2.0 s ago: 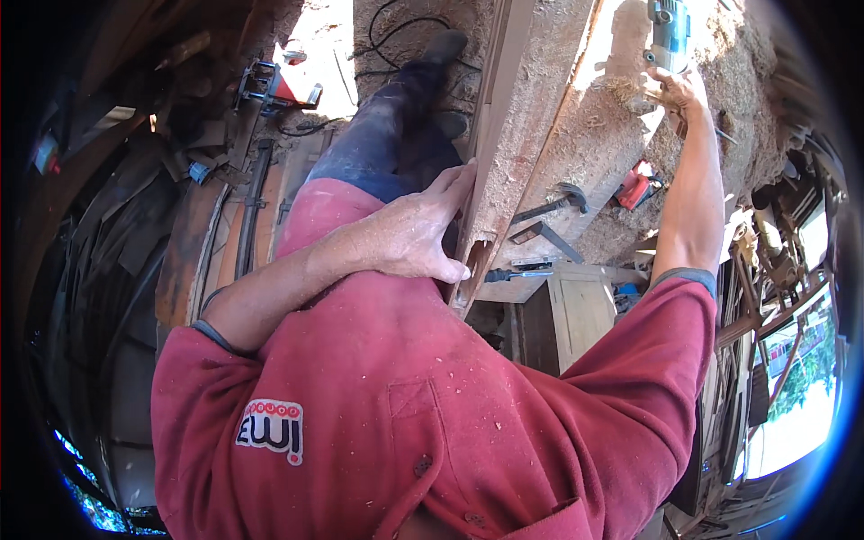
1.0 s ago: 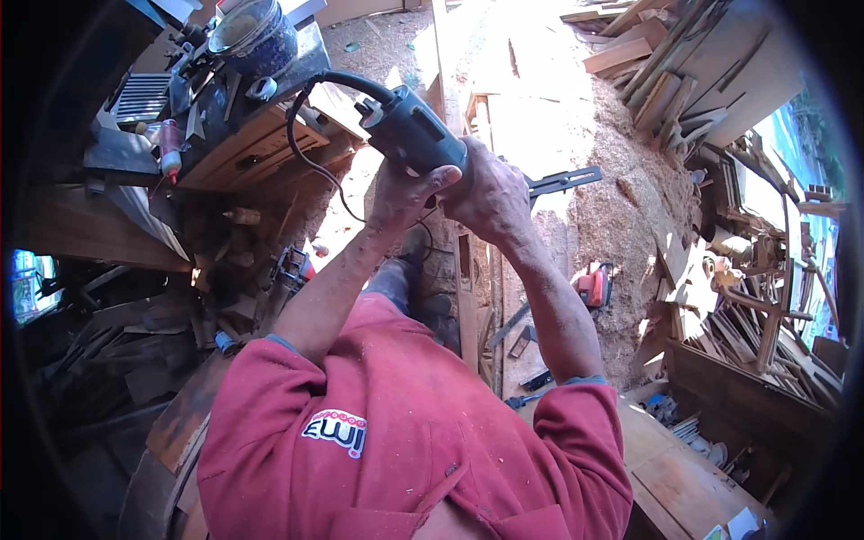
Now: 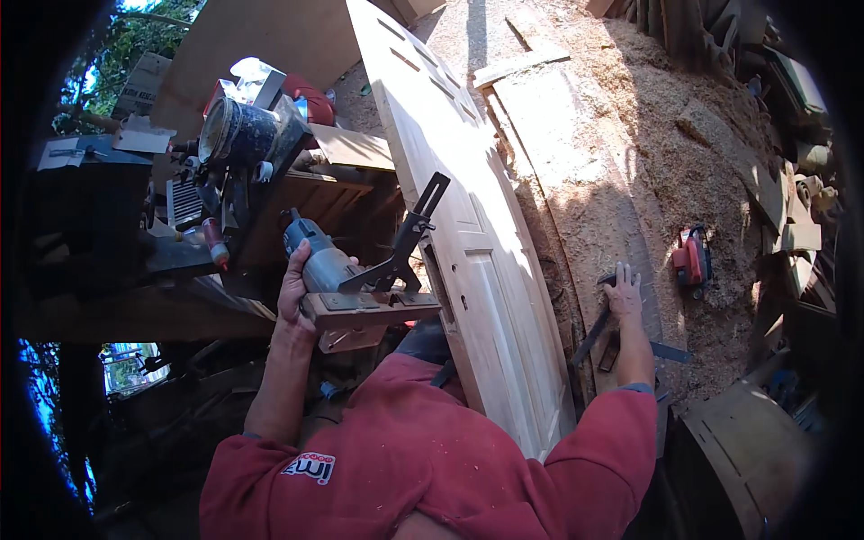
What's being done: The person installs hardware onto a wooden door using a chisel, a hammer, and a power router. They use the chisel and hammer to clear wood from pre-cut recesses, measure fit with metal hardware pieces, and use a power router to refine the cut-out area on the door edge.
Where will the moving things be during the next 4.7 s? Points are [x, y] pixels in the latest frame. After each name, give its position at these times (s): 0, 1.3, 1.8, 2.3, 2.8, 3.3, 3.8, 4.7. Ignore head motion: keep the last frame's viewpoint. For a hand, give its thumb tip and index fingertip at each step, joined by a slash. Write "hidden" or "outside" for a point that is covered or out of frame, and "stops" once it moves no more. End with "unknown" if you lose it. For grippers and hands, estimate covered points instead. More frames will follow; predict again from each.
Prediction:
corded trim router with edge guide: [328, 267] [387, 274] [381, 258] [340, 250] [335, 290] [362, 288] [363, 293] [381, 277]
black claw hammer: [595, 328] [546, 359] [501, 371] [578, 257] [618, 235] [616, 246] stops
left hand: [297, 241]/[332, 244] [366, 236]/[391, 248] [364, 230]/[384, 242] [311, 220]/[343, 226] [299, 255]/[338, 247] [351, 302]/[358, 236] [348, 282]/[364, 235] [380, 275]/[382, 240]
right hand: [609, 295]/[606, 289] [517, 289]/[523, 252] [512, 276]/[510, 253] [592, 242]/[604, 207] [617, 280]/[629, 279] [525, 316]/[522, 273] [525, 343]/[508, 311] [547, 331]/[566, 322]

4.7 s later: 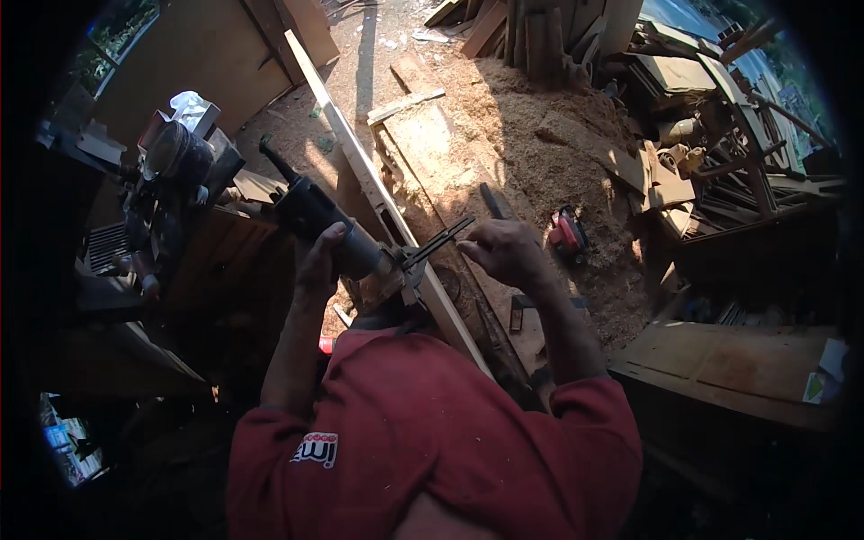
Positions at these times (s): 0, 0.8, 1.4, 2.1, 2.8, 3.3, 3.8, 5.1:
corded trim router with edge guide: [337, 236] [407, 189] [414, 198] [407, 189] [416, 225] [399, 263] [402, 241] [404, 252]
left hand: [340, 229]/[335, 212] [422, 209]/[387, 179] [427, 223]/[392, 193] [429, 210]/[395, 182] [417, 292]/[394, 267] [402, 303]/[371, 273] [414, 299]/[395, 258] [416, 301]/[393, 263]
right hand: [460, 250]/[472, 243] [479, 229]/[471, 211] [475, 237]/[470, 219] [418, 244]/[418, 197] [398, 265]/[407, 213] [395, 292]/[425, 217] [392, 280]/[415, 202] [403, 283]/[386, 227]

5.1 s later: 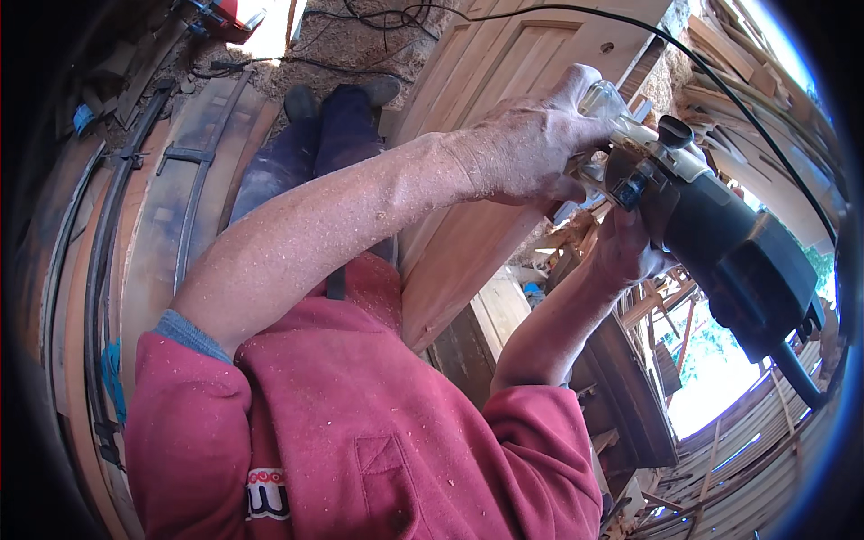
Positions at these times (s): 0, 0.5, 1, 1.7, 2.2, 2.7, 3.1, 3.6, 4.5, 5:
corded trim router with edge guide: [695, 219] [711, 209] [704, 215] [709, 214] [710, 217] [707, 224] [697, 226] [667, 155] [574, 79] [599, 99]
left hand: [575, 194]/[627, 132] [583, 191]/[643, 133] [591, 187]/[638, 138] [585, 181]/[643, 136] [605, 131]/[620, 85] [616, 127]/[633, 92] [605, 203]/[647, 130] [586, 178]/[635, 102] [560, 170]/[581, 122] [541, 167]/[569, 79]
right hand: [614, 180]/[726, 176] [651, 199]/[726, 175] [637, 208]/[737, 187] [634, 195]/[725, 177] [634, 200]/[736, 173] [641, 211]/[741, 192] [622, 223]/[711, 179] [658, 209]/[656, 173] [611, 186]/[634, 179] [605, 183]/[624, 156]

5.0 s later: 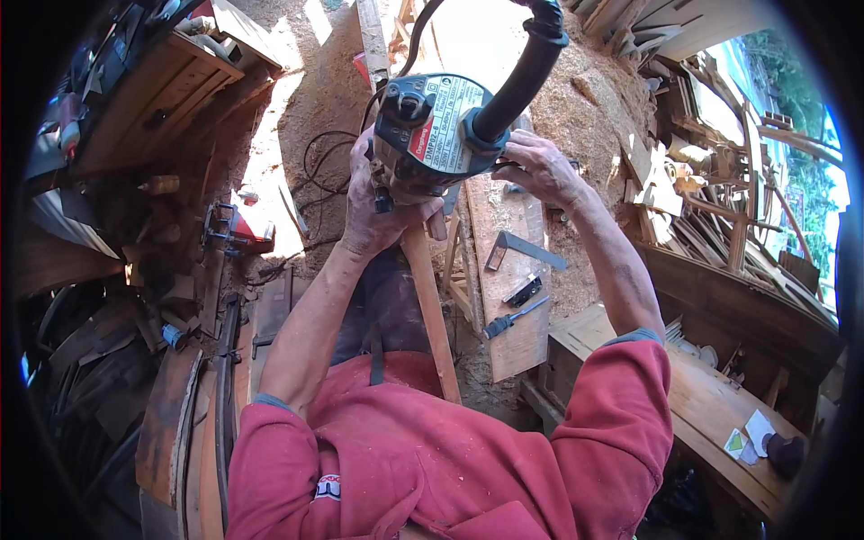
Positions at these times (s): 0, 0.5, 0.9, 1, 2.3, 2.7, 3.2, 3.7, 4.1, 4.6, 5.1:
corded trim router with edge guide: [425, 142] [383, 132] [352, 116] [349, 112] [459, 111] [488, 118] [489, 92] [496, 86] [515, 88] [495, 83] [503, 74]
left hand: [430, 214]/[398, 152] [432, 201]/[412, 157] [428, 182]/[410, 148] [423, 183]/[406, 150] [453, 177]/[433, 133] [431, 216]/[421, 130] [433, 194]/[416, 128] [439, 175]/[418, 111] [450, 177]/[439, 118] stops
right hand: [496, 179]/[490, 149] [513, 159]/[503, 132] [520, 153]/[510, 147] [524, 156]/[519, 146] [488, 181]/[486, 149] [492, 175]/[490, 155] [495, 154]/[492, 131] [502, 148]/[500, 125] [509, 150]/[508, 130] [498, 145]/[496, 122] [499, 144]/[500, 118]

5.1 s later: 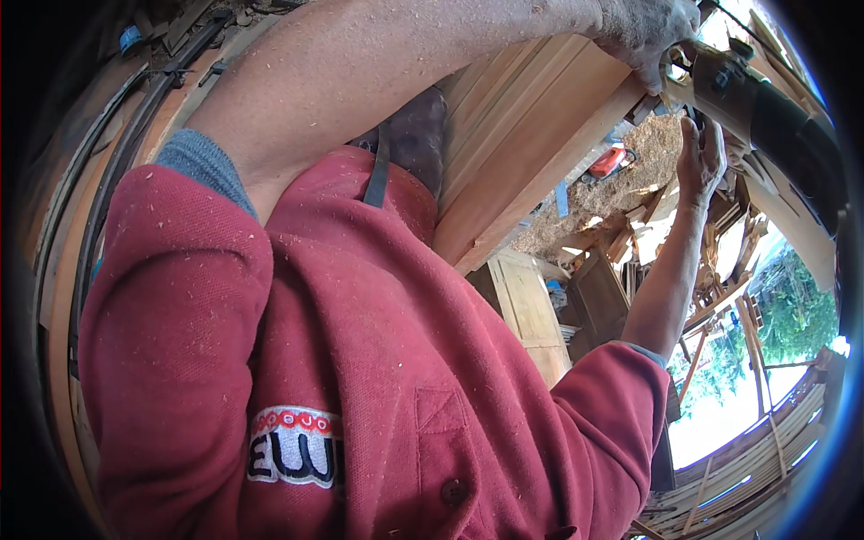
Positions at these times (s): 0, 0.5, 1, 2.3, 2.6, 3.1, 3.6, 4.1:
left hand: [664, 93]/[705, 65] [661, 88]/[700, 61] [656, 95]/[697, 68] [652, 90]/[687, 52] [651, 89]/[687, 46] [654, 87]/[689, 39] [652, 86]/[690, 34] [656, 84]/[692, 33]
right hand: [684, 115]/[699, 104] [688, 120]/[699, 109] [693, 131]/[703, 118] [691, 125]/[702, 110] [692, 127]/[703, 110] [693, 128]/[704, 111] [685, 128]/[701, 110] [696, 143]/[695, 116]

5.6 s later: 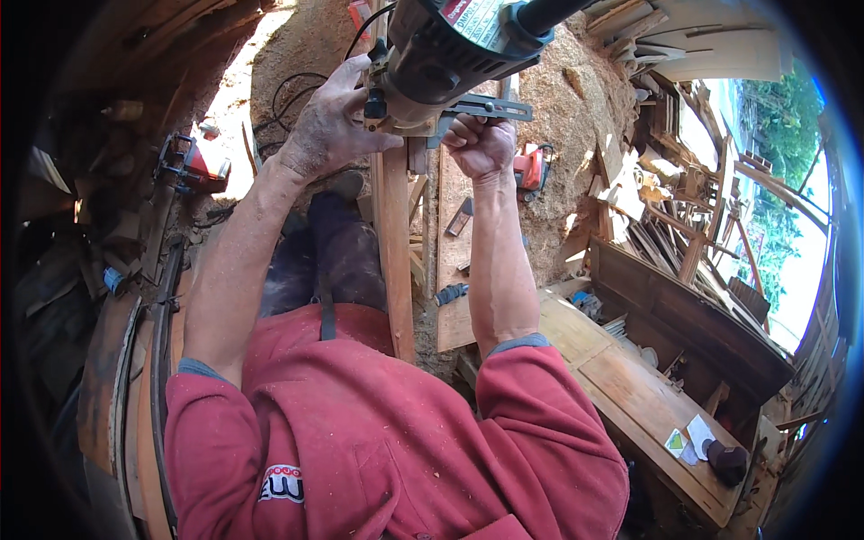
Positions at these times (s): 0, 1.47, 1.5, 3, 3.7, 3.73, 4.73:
corded trim router with edge guide: [439, 65] [506, 35] [508, 32] [384, 85] [190, 61] [177, 55] [270, 82]
black claw hammer: [505, 94] [505, 94] [505, 94] [505, 94] [505, 94] [505, 94] [548, 204]
left hand: [396, 143]/[402, 92] [418, 127]/[414, 78] [420, 126]/[416, 76] [434, 120]/[416, 59] [176, 21]/[222, 27] [171, 45]/[216, 37] [229, 36]/[266, 51]
right hand: [495, 99]/[489, 117] [513, 93]/[495, 79] [517, 93]/[499, 82] [477, 119]/[467, 111] [481, 191]/[488, 193] [481, 187]/[490, 189] [554, 142]/[566, 115]

